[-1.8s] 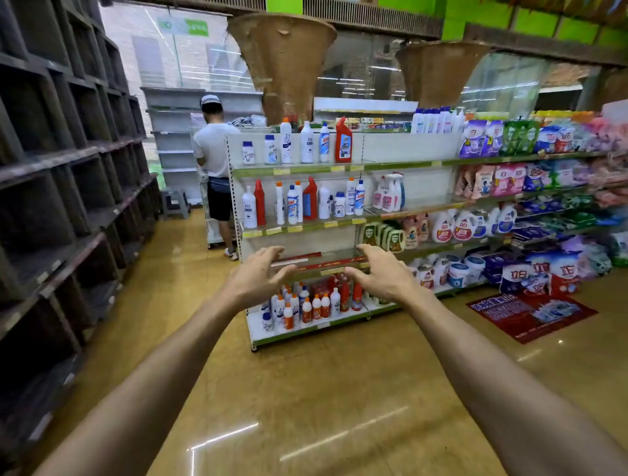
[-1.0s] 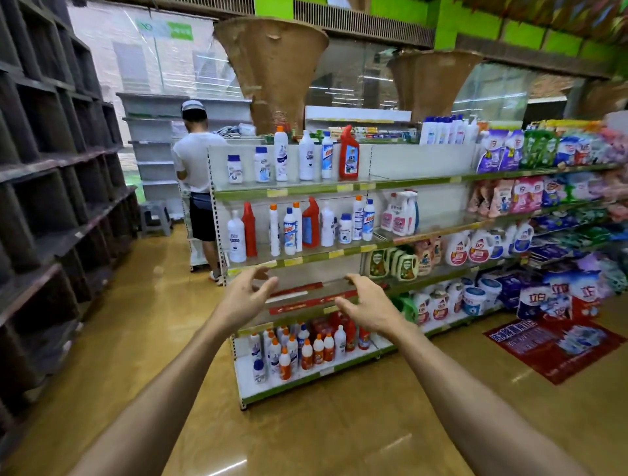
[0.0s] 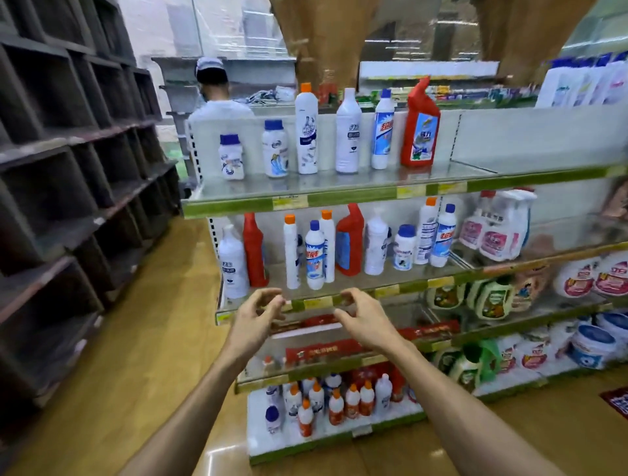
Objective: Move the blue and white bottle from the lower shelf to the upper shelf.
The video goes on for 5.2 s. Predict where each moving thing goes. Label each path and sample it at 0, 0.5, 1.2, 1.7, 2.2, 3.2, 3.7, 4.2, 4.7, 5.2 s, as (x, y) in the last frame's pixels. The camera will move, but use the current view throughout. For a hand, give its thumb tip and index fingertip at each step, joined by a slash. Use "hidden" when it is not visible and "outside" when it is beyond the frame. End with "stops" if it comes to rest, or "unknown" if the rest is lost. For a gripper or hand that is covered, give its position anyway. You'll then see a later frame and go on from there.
blue and white bottle with blue cap: (315, 256) (315, 256) (310, 256) (308, 254) (314, 247) (292, 138) (282, 142) (343, 138) (396, 136) (392, 134)
left hand: (280, 298)/(283, 293) (287, 254)/(292, 253) (287, 247)/(291, 245) (289, 240)/(301, 246) (304, 236)/(323, 246) (302, 160)/(294, 150) (296, 157)/(286, 153) (353, 158)/(341, 153) (406, 156)/(391, 150) (404, 154)/(389, 147)
right hand: (335, 310)/(341, 296) (324, 266)/(329, 259) (304, 234)/(307, 231) (312, 216)/(308, 215) (324, 194)/(319, 198) (286, 109)/(292, 97) (276, 114)/(281, 105) (338, 113)/(343, 104) (396, 111)/(400, 101) (395, 112)/(396, 102)

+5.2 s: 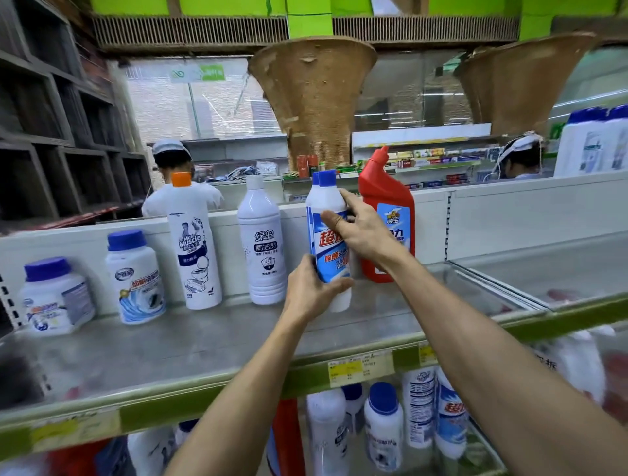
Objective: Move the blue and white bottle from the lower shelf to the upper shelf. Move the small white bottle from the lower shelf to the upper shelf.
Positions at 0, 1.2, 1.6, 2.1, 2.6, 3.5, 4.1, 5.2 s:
small white bottle with wide blue cap: (384, 427) (384, 427) (384, 427) (384, 427) (381, 433) (376, 445) (358, 381) (101, 310)
left hand: (351, 280)/(327, 264) (205, 400)/(217, 398) (274, 450)/(289, 456) (339, 445)/(355, 450) (328, 454)/(344, 461) (329, 449)/(349, 466) (287, 393)/(307, 433) (98, 367)/(85, 328)
right hand: (321, 213)/(326, 194) (312, 354)/(302, 362) (397, 423)/(383, 435) (394, 411)/(398, 391) (372, 426)/(384, 395) (388, 382)/(379, 399) (386, 294)/(349, 308) (66, 244)/(73, 252)

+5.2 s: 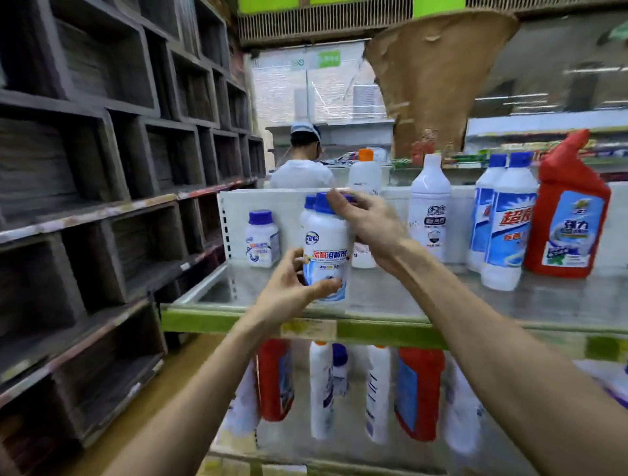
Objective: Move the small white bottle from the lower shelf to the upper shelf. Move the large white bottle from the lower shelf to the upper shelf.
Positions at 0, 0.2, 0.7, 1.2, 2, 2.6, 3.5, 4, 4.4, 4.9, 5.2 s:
small white bottle with wide blue cap: (327, 248) (307, 252) (312, 244) (313, 243) (304, 241) stops
tall white Mr Muscle bottle with orange cap: (378, 393) (378, 393) (378, 393) (378, 393) (378, 393) (378, 393) (374, 388) (349, 402) (364, 333) (362, 345) (371, 338)
left hand: (336, 286)/(320, 259) (311, 285)/(303, 260) (319, 271)/(304, 251) (319, 271)/(303, 251) (314, 264)/(291, 242) (263, 391)/(272, 396) (315, 371)/(326, 379) (312, 371)/(324, 380) (327, 339)/(360, 354) (370, 350)/(395, 396) (352, 336)/(389, 364)
right hand: (329, 194)/(323, 201) (302, 203)/(305, 208) (303, 199)/(309, 204) (304, 198)/(308, 205) (310, 195)/(319, 198) (368, 373)/(351, 369) (359, 367)/(372, 350) (337, 399)/(346, 368) (354, 274)/(368, 263) (357, 242)/(367, 257) (364, 233)/(382, 260)

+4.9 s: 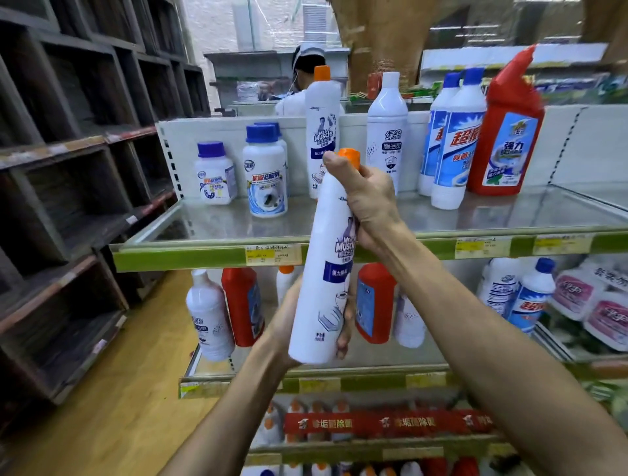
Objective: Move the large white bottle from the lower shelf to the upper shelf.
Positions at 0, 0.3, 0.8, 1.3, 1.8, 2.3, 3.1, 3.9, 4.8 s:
tall white Mr Muscle bottle with orange cap: (329, 260) (337, 254) (337, 182) (338, 126) (328, 146) (327, 142) (326, 137) stops
tall white Mr Muscle bottle with orange cap: (286, 284) (286, 284) (286, 284) (286, 284) (286, 284) (286, 284) (286, 284) (286, 284) (302, 308)
left hand: (336, 262)/(359, 299) (320, 252)/(354, 276) (332, 195)/(359, 215) (353, 172)/(344, 158) (338, 174)/(325, 162) (335, 169)/(323, 157) (310, 178)/(310, 168) (276, 308)/(281, 311) (301, 304)/(302, 309)
right hand: (320, 160)/(330, 177) (326, 149)/(345, 179) (326, 130)/(325, 141) (325, 89)/(335, 80) (318, 112)/(327, 108) (319, 112)/(326, 104) (361, 131)/(361, 136) (358, 293)/(352, 296) (337, 298)/(333, 301)

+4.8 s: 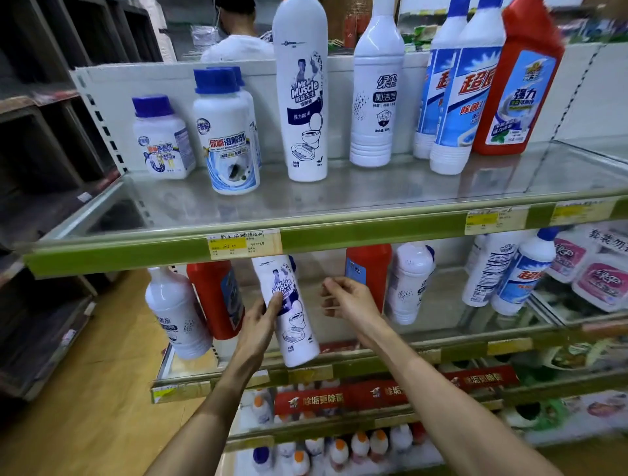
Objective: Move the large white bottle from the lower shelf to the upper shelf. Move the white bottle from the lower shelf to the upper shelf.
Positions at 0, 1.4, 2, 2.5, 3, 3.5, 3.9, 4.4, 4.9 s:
tall white Mr Muscle bottle with orange cap: (286, 306) (323, 282) (318, 72) (311, 101) (309, 98) (306, 91) stops
left hand: (284, 293)/(286, 297) (308, 260)/(312, 260) (304, 57)/(317, 71) (306, 85)/(313, 90) (317, 117)/(305, 92) (281, 141)/(266, 113) (241, 266)/(258, 266) (161, 331)/(184, 328) (93, 336)/(118, 339)
right hand: (326, 283)/(321, 287) (326, 169)/(323, 204) outside (311, 17)/(310, 20) (308, 10)/(309, 16) (366, 59)/(364, 63) (362, 227)/(348, 238) (275, 307)/(268, 312) (164, 320)/(185, 297)

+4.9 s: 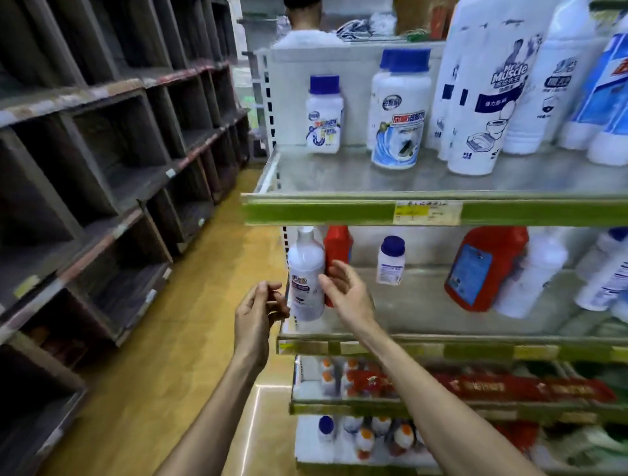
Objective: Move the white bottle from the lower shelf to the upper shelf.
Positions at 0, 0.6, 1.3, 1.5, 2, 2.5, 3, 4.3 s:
white ribbed bottle with white cap: (306, 275) (297, 270) (305, 288) (327, 302) (395, 330) (552, 235) outside (612, 80)
left hand: (264, 283)/(282, 288) (239, 281)/(256, 286) (264, 288)/(280, 291) (297, 296)/(316, 303) (362, 320)/(384, 328) (516, 242)/(557, 259) outside (614, 151)/(565, 122)
right hand: (320, 278)/(330, 261) (270, 251)/(302, 226) (291, 259)/(321, 237) (320, 254)/(343, 245) (386, 264)/(412, 263) (607, 103)/(574, 131) outside outside/(607, 11)

